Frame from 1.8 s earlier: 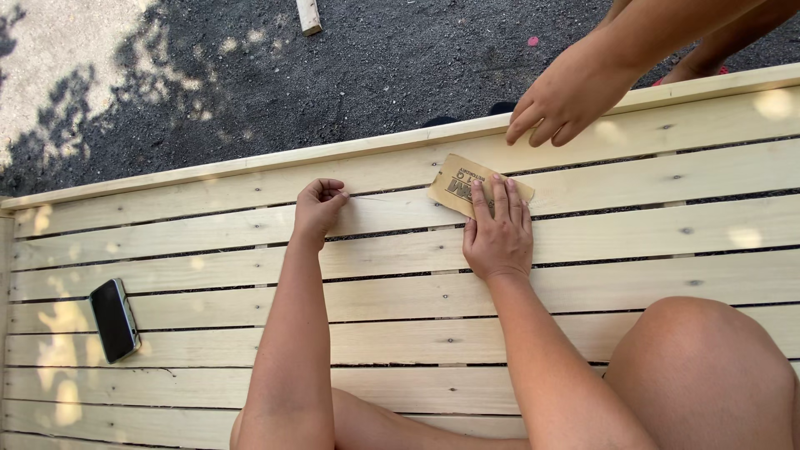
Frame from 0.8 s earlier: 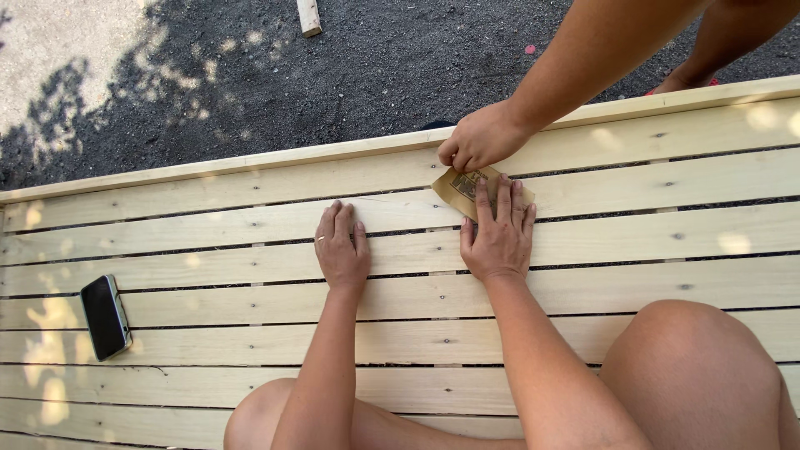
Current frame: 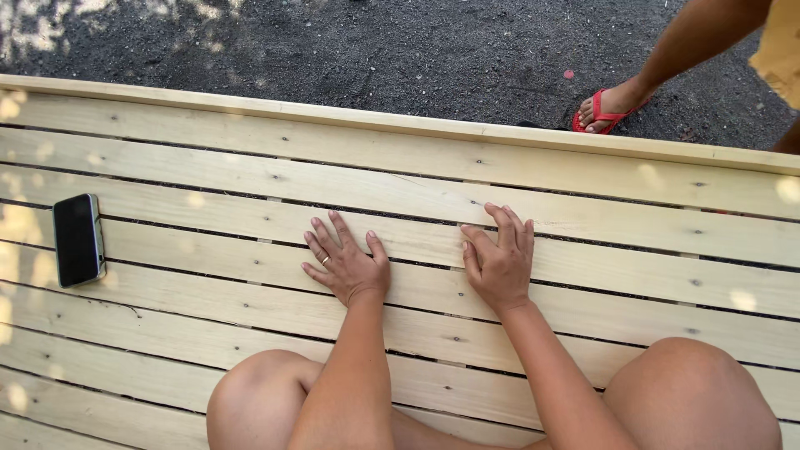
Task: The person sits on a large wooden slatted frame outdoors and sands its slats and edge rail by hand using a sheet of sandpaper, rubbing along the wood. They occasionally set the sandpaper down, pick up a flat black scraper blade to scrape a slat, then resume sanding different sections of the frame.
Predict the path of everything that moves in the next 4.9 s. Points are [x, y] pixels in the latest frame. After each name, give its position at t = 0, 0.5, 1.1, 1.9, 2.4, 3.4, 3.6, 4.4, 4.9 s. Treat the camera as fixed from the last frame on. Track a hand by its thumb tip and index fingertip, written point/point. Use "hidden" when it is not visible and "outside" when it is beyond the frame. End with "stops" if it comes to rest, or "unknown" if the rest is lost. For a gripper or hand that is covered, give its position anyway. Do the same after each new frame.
left hand: [370, 234]/[330, 213] [376, 224]/[334, 202] [389, 214]/[348, 191] [390, 202]/[349, 178] [382, 203]/[340, 179] [371, 209]/[329, 184] [370, 211]/[328, 185] [365, 213]/[322, 189] [364, 216]/[321, 193]
right hand: [468, 244]/[466, 230] [448, 220]/[454, 220] [461, 208]/[462, 203] [466, 195]/[470, 194] [450, 197]/[451, 197] [447, 200]/[449, 199] [448, 203]/[449, 204] [439, 208]/[443, 206] [439, 204]/[444, 196]

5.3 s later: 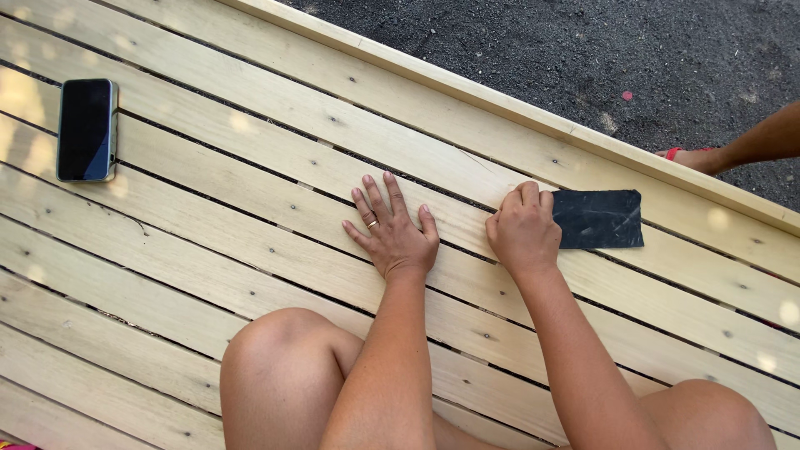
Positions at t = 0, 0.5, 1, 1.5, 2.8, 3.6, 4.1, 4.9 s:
sandpaper sheet with tan back and black grit: [592, 219] [592, 219] [568, 216] [576, 197] [593, 222] [689, 275] [670, 256] [773, 293]
left hand: [421, 209]/[384, 173] [424, 210]/[387, 174] [423, 210]/[385, 173] [412, 197]/[387, 156] [413, 205]/[389, 163] [410, 207]/[386, 165] [409, 211]/[386, 169] [412, 213]/[387, 172]
right hand: [498, 217]/[511, 209] [586, 152]/[620, 81] [505, 236]/[568, 190] [577, 189]/[581, 172] [546, 220]/[568, 198] [661, 291]/[663, 252] [617, 258]/[636, 230] [720, 254]/[749, 245]

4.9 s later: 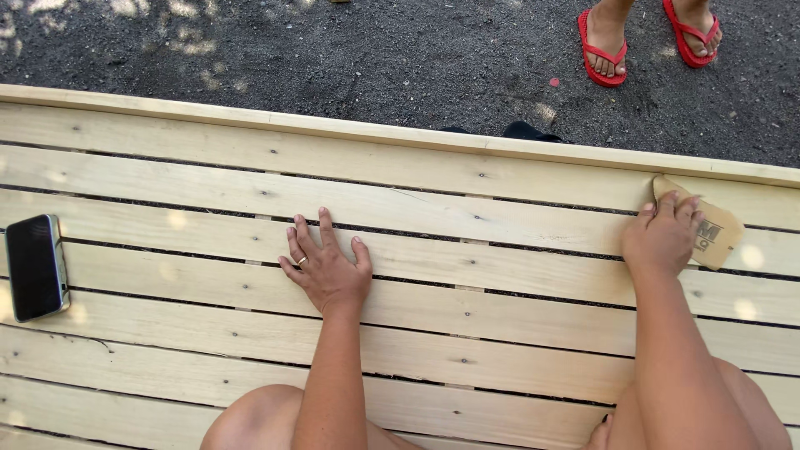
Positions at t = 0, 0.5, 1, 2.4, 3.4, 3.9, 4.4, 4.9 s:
sandpaper sheet with tan back and black grit: [696, 225] [438, 164] [411, 185] [397, 167] [469, 216] [482, 178] [382, 176] [444, 175]
right hand: [647, 200]/[673, 184] [412, 190]/[407, 160] [382, 215]/[383, 183] [380, 206]/[371, 177] [446, 256]/[436, 224] [465, 221]/[456, 190] [363, 212]/[357, 181] [431, 215]/[422, 187]

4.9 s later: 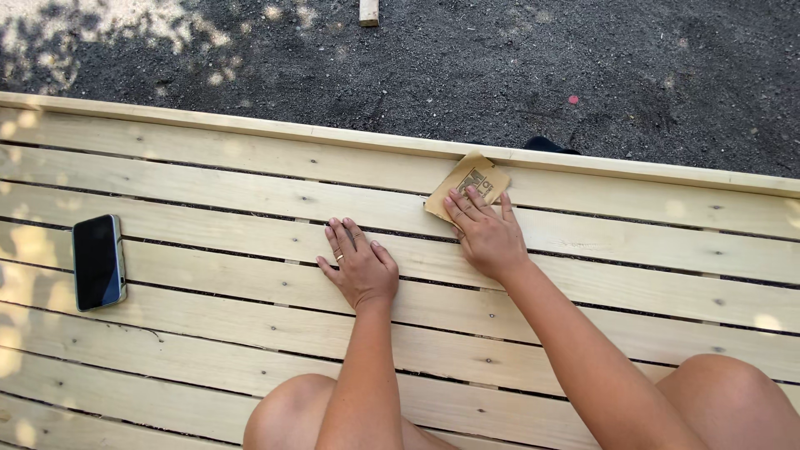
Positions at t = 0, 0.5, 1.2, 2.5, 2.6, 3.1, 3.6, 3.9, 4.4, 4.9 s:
sandpaper sheet with tan back and black grit: [468, 189] [502, 183] [495, 187] [495, 187] [494, 186] [494, 185] [369, 176] [469, 191] [388, 170] [718, 228]
left hand: [372, 244]/[344, 219] [402, 216]/[396, 200] [410, 190]/[408, 191] [398, 197]/[396, 196] [398, 199]/[394, 198] [392, 235]/[367, 207] [393, 245]/[350, 217] [382, 240]/[350, 216] stops
right hand: [454, 226]/[446, 200] [470, 207]/[477, 178] [464, 209]/[471, 179] [463, 211]/[470, 182] [463, 211]/[470, 181] [461, 211]/[470, 179] [353, 209]/[344, 180] [456, 229]/[443, 201] [376, 199]/[367, 175] [666, 222]/[673, 196]

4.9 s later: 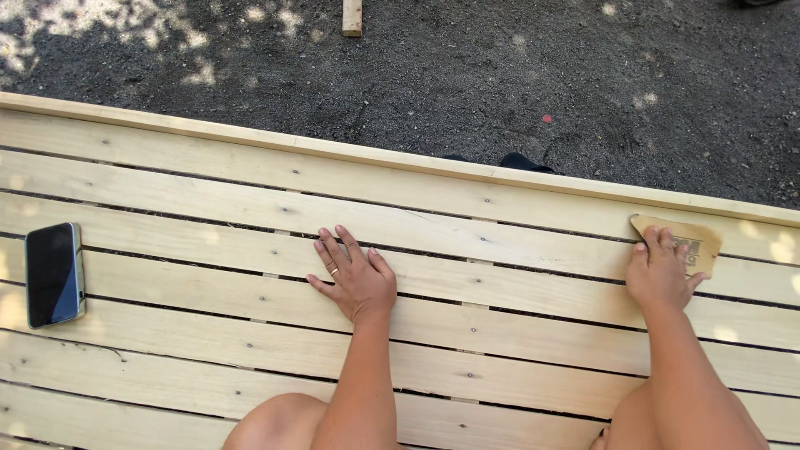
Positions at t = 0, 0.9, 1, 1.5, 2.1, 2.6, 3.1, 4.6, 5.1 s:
sandpaper sheet with tan back and black grit: [676, 246] [594, 225] [482, 213] [630, 241] [666, 246] [531, 230] [568, 216] [553, 240] [552, 225]
left hand: [370, 252]/[337, 227] [367, 252]/[334, 226] [366, 252]/[333, 227] [366, 253]/[333, 228] [403, 256]/[377, 226] [524, 237]/[521, 235] [471, 243]/[456, 212] [469, 251]/[455, 215] [469, 251]/[455, 215]
right hand: [632, 240]/[637, 216] [556, 236]/[572, 208] [455, 244]/[459, 214] [590, 242]/[610, 217] [636, 254]/[639, 229] [567, 279]/[564, 236] [563, 227]/[565, 218] [559, 238]/[572, 233] [546, 232]/[566, 229]

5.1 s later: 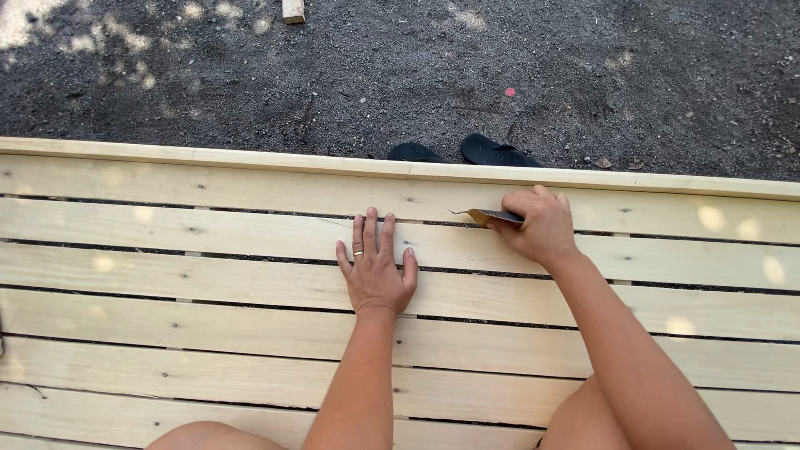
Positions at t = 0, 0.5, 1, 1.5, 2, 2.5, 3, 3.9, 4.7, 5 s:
sandpaper sheet with tan back and black grit: [492, 217] [457, 211] [433, 200] [484, 206] [501, 205] [506, 208] [465, 212] [523, 217] [519, 211] [582, 208]
right hand: [487, 225]/[507, 221] [459, 223]/[475, 213] [437, 220]/[451, 201] [482, 219]/[503, 207] [497, 219]/[518, 206] [505, 223]/[527, 211] [475, 221]/[490, 213] [525, 229]/[550, 218] [540, 228]/[560, 213] [589, 227]/[609, 206]

